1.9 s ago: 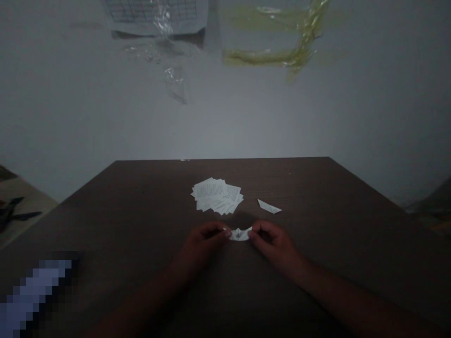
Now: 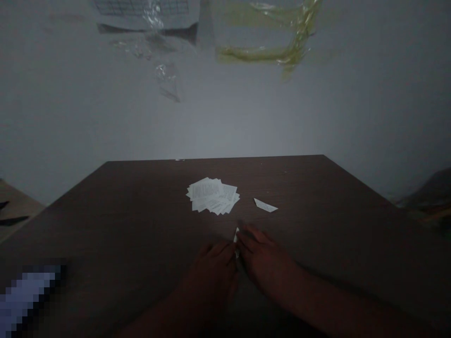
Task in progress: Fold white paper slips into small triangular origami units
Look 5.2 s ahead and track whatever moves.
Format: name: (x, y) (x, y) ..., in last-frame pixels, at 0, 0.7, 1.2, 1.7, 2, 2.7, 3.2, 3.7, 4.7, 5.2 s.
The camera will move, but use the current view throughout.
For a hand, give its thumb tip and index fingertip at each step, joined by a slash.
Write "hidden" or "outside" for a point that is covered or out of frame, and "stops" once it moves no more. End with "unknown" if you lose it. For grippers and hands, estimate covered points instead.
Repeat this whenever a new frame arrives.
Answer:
folded white paper unit: (237, 238) (236, 239) (225, 238) (215, 232) (226, 245) (222, 233) (228, 236) (229, 235) stops
folded white paper unit: (266, 206) (266, 206) (257, 203) (237, 241) (230, 253) (234, 244) stops
left hand: (232, 271)/(239, 266) (228, 281)/(241, 260) (219, 252)/(222, 255) (214, 242)/(217, 233) (222, 247)/(222, 235) (217, 245)/(214, 249) (228, 242)/(220, 246) (225, 241)/(219, 246) (225, 244)/(220, 248) (226, 245)/(222, 249)
right hand: (241, 258)/(229, 248) (232, 268)/(230, 230) (257, 217)/(250, 202) (248, 240)/(234, 241) (239, 250)/(231, 250) (241, 248)/(236, 249) (234, 249)/(235, 238) (234, 246)/(238, 236) (234, 246)/(238, 236) (233, 243)/(238, 235)

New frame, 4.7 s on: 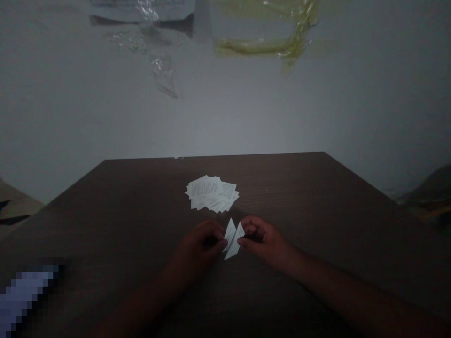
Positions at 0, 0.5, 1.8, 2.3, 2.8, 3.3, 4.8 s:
folded white paper unit: (229, 234) (231, 232) (232, 241) (247, 210) (252, 203) stops
folded white paper unit: (235, 242) (235, 241) (233, 245) (247, 212) (252, 204) stops
pile of white paper slips: (212, 193) (212, 193) (212, 193) (213, 194) (216, 198) (216, 201) (214, 202)
left hand: (225, 242)/(219, 246) (225, 243)/(222, 247) (222, 247)/(227, 253) (204, 213)/(203, 200) (202, 218)/(206, 211) (202, 218)/(206, 210) (204, 221)/(208, 211)
right hand: (234, 244)/(237, 234) (233, 240)/(238, 233) (238, 247)/(238, 253) (249, 221)/(246, 221) (239, 241)/(229, 224) (233, 260)/(222, 239) (227, 267)/(217, 236)

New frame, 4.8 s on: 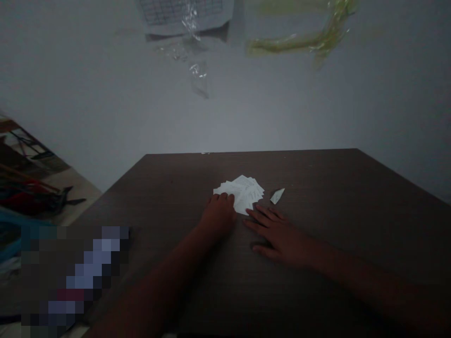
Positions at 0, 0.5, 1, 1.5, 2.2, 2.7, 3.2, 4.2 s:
pile of white paper slips: (240, 192) (236, 187) (231, 190) stops
printed white paper slip: hidden hidden (251, 218) (256, 225) (262, 226) (263, 224) (263, 226) (262, 233)
left hand: (230, 209)/(233, 201) (224, 199)/(229, 198) (242, 228)/(247, 224) unknown
right hand: (252, 250)/(242, 223) (244, 238)/(238, 213) (257, 224)/(246, 205) (269, 232)/(265, 237) (278, 226)/(277, 229) (276, 237)/(263, 237) (270, 235)/(262, 234) (269, 246)/(258, 243)

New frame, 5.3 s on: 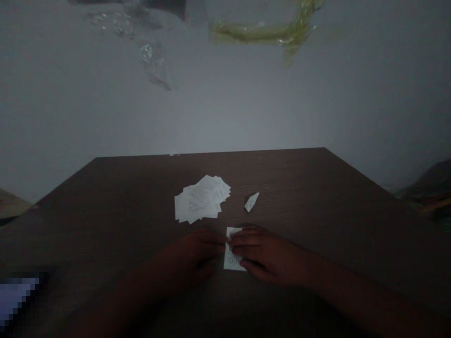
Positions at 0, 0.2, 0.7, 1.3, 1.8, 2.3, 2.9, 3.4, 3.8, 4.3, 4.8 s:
right hand: (240, 263)/(226, 259) (240, 263)/(229, 262) (240, 267)/(229, 266) (240, 269)/(228, 267) (241, 268)/(236, 268) (241, 267)/(234, 266) (244, 242)/(244, 244) (247, 240)/(248, 242) (252, 263)/(256, 259) (255, 268)/(258, 265) (251, 243)/(257, 245)

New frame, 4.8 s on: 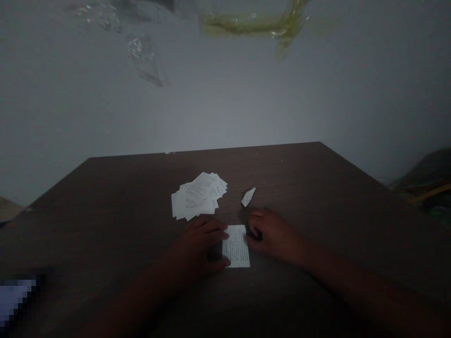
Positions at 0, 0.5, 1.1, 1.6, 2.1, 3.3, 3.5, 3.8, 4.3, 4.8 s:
left hand: (221, 261)/(230, 242) (219, 261)/(229, 242) (213, 247)/(224, 234) (223, 261)/(234, 241) (220, 260)/(236, 246) (222, 261)/(241, 248) (227, 258)/(241, 241) (227, 260)/(243, 237) (232, 264)/(244, 235) (234, 267)/(245, 235)
right hand: (249, 238)/(255, 239) (247, 226)/(251, 229) (241, 255)/(232, 255) (244, 236)/(240, 237) (245, 237)/(242, 233) (247, 230)/(249, 230) (247, 235)/(250, 234) (247, 237)/(251, 235) (248, 239)/(252, 236) (248, 241)/(251, 237)

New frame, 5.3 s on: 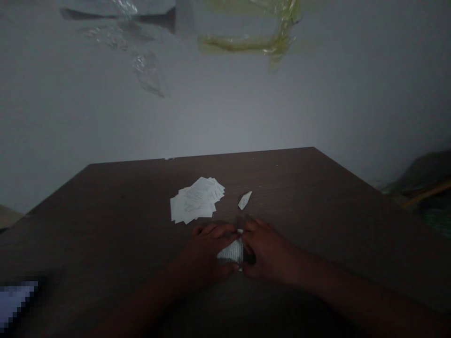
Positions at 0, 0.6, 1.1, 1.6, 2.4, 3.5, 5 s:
left hand: (230, 266)/(241, 241) (229, 267)/(241, 239) (229, 269)/(241, 237) (230, 269)/(239, 237) (230, 270)/(239, 236) (231, 268)/(239, 240) (223, 256)/(232, 243)
right hand: (241, 269)/(231, 251) (242, 271)/(236, 257) (243, 234)/(251, 228) (243, 259)/(244, 250) (247, 240)/(250, 236) (245, 232)/(239, 225) (237, 236)/(238, 233)

